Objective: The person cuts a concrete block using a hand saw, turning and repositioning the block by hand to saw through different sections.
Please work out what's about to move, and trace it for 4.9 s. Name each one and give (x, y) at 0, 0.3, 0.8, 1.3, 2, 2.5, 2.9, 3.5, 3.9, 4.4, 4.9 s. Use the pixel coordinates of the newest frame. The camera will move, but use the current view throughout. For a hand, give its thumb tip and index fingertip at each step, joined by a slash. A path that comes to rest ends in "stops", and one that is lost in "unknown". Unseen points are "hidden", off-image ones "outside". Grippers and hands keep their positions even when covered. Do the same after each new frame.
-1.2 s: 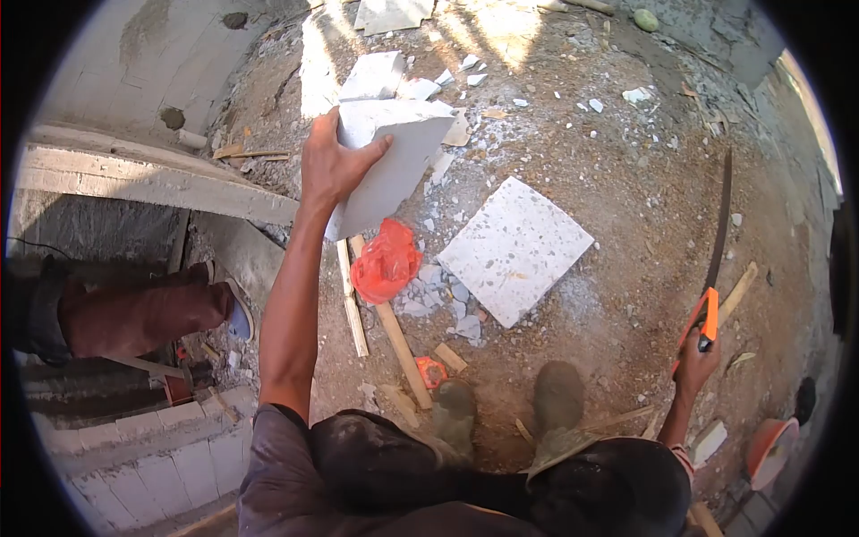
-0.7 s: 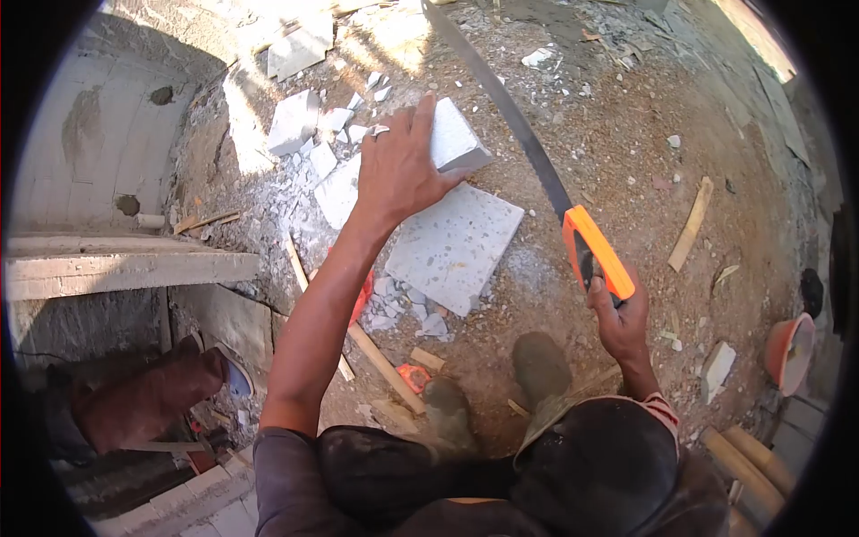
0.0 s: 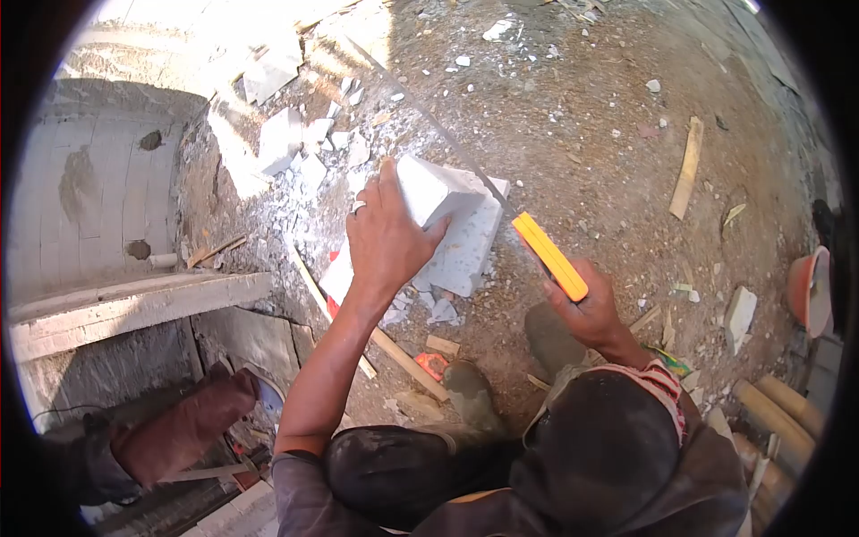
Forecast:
white concrete block: (409, 215) (413, 208) (422, 216) (421, 218) (421, 220) (419, 219) (418, 218) (423, 223) (419, 218) (401, 222) (386, 217)
hand saw with orange handle: (483, 177) (515, 226) (504, 216) (483, 202) (479, 192) (463, 174) (486, 210) (464, 183) (484, 208) (595, 154) (601, 163)
left hand: (441, 220)/(384, 162) (437, 217)/(385, 161) (445, 223)/(393, 168) (444, 221)/(393, 167) (443, 221)/(390, 169) (440, 219)/(389, 165) (443, 221)/(392, 166) (446, 229)/(399, 173) (446, 226)/(396, 170) (439, 227)/(374, 174) (362, 176)/(341, 178)
right hand: (549, 289)/(556, 271) (592, 330)/(597, 313) (573, 305)/(574, 288) (550, 290)/(551, 275) (549, 292)/(551, 277) (544, 283)/(544, 264) (553, 307)/(557, 289) (523, 277)/(528, 262) (544, 310)/(545, 287) (605, 254)/(611, 243) (598, 263)/(600, 239)

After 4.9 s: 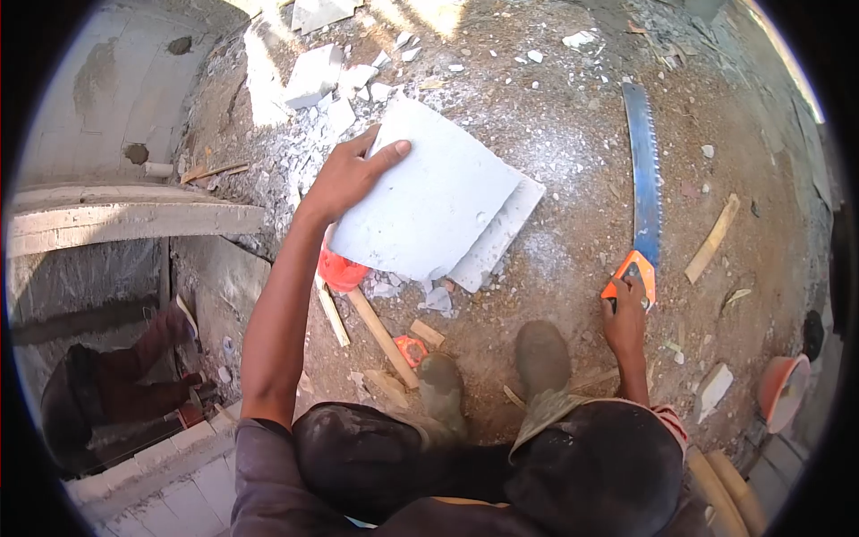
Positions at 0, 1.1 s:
white concrete block: (421, 191) (467, 219)
hand saw with orange handle: (646, 208) (660, 225)
left hand: (414, 139)/(381, 133) (424, 156)/(432, 176)
right hand: (609, 301)/(618, 278) (494, 257)/(514, 224)

